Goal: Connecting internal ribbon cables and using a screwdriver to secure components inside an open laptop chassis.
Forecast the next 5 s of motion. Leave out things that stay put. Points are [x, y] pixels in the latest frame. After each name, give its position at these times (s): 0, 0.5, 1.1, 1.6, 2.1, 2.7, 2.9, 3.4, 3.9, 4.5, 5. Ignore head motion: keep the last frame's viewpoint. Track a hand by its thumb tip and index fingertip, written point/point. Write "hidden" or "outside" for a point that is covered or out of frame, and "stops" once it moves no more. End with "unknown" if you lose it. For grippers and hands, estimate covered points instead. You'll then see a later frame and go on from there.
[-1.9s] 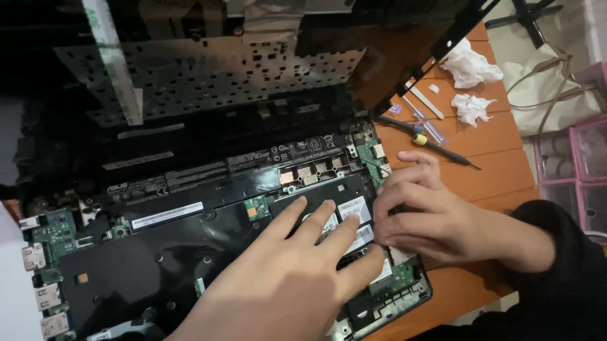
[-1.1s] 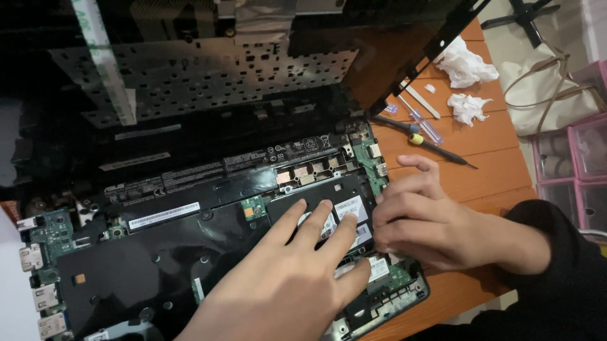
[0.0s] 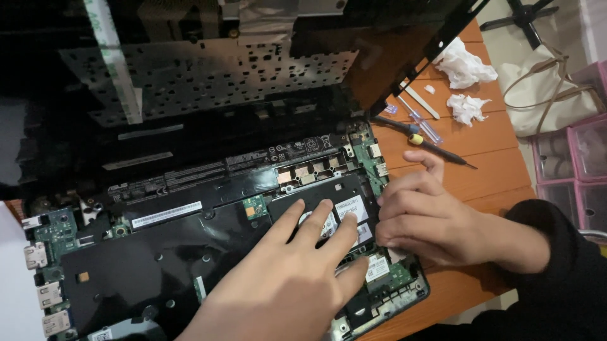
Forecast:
left hand: [341, 286]/[356, 263] [340, 286]/[357, 265] [339, 285]/[354, 266] [340, 286]/[356, 265] [340, 286]/[356, 265] [347, 283]/[354, 264] [348, 282]/[355, 263] [348, 300]/[370, 258] [350, 289]/[369, 259] [348, 290]/[376, 252] [357, 270]/[357, 255]
right hand: [387, 242]/[381, 240] [386, 232]/[377, 235] [387, 239]/[379, 240] [386, 229]/[377, 231] [388, 233]/[380, 235] [383, 235]/[381, 232] [392, 244]/[384, 238] [387, 238]/[387, 249] [390, 232]/[377, 245] [382, 233]/[376, 233] [383, 230]/[374, 232]

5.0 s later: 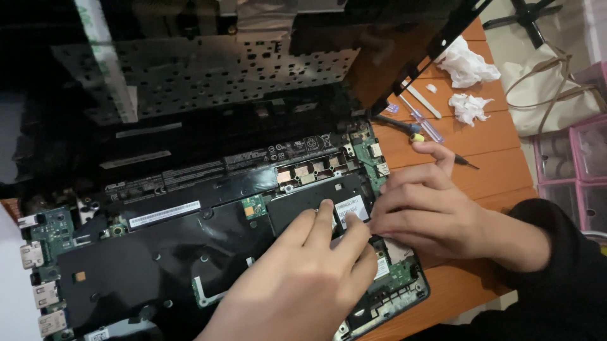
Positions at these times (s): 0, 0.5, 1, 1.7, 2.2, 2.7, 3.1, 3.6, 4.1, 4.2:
left hand: [356, 270]/[357, 255] [347, 278]/[356, 261] [342, 283]/[348, 271] [348, 268]/[369, 223] [355, 270]/[361, 229] [347, 264]/[334, 239] [353, 247]/[361, 219] [354, 199]/[339, 199] [346, 201]/[326, 216] [335, 206]/[327, 216]
right hand: [383, 230]/[374, 231] [382, 232]/[368, 229] [388, 229]/[366, 224] [400, 189]/[382, 193] [404, 191]/[376, 207] [402, 209]/[369, 212] [405, 212]/[374, 210] [402, 212]/[375, 212] stops

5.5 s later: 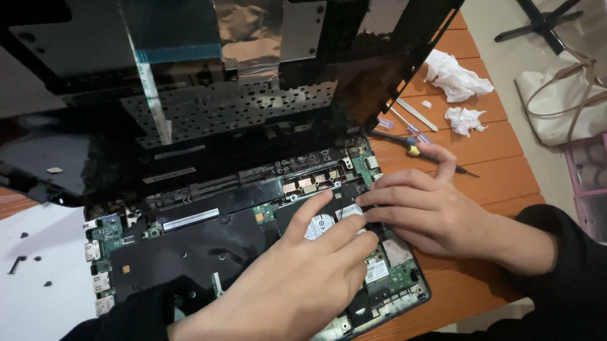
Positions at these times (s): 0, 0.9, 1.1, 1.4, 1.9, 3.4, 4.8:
thin black wire: [341, 214] [341, 215] [343, 216] [344, 217] [345, 218] [351, 240] hidden
left hand: [356, 264]/[350, 270] [359, 264]/[353, 268] [361, 264]/[355, 268] [364, 261]/[358, 274] [371, 263]/[365, 269] [377, 276]/[381, 267] [328, 265]/[337, 272]

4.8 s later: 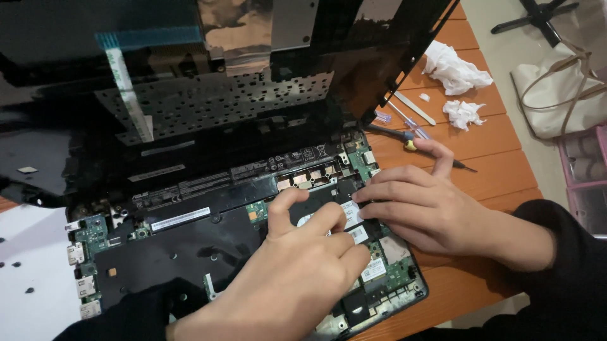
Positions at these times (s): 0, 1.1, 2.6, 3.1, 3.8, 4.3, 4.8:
left hand: [325, 263]/[335, 270] [341, 253]/[341, 278] [349, 258]/[344, 279] [346, 258]/[345, 274] [342, 256]/[343, 277] [338, 250]/[338, 276] [345, 253]/[342, 276]

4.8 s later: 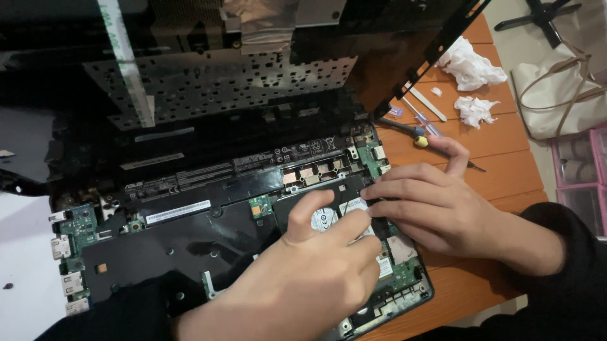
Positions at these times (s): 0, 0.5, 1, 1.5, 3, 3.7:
thin black wire: [345, 209] [347, 210] [348, 210] [349, 211] [346, 208] [353, 225]
left hand: [354, 253]/[349, 276] [354, 253]/[351, 276] [359, 257]/[351, 281] [362, 258]/[355, 278] [360, 253]/[352, 273] [358, 272]/[357, 280]
right hand: [391, 211]/[374, 212] [437, 269]/[389, 255] [425, 260]/[389, 253] [418, 258]/[390, 255] [423, 257]/[383, 260] [416, 252]/[402, 259]

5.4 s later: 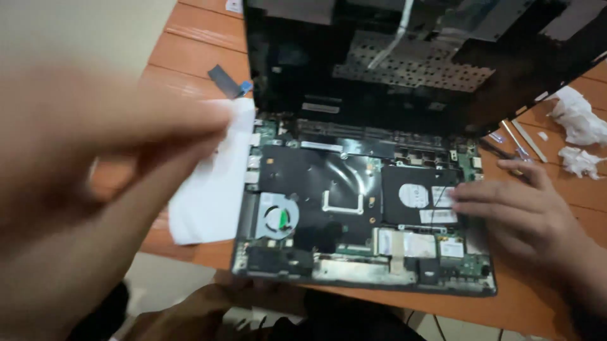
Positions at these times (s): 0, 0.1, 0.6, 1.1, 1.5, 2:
black screwdriver with yellow and blue bands: [512, 163] [512, 163] [512, 163] [419, 146] [428, 145] [420, 169]
right hand: [473, 216]/[457, 213] [479, 216]/[459, 206] [517, 154]/[512, 158] [418, 152]/[414, 135] [417, 142]/[420, 137] [407, 153]/[409, 150]

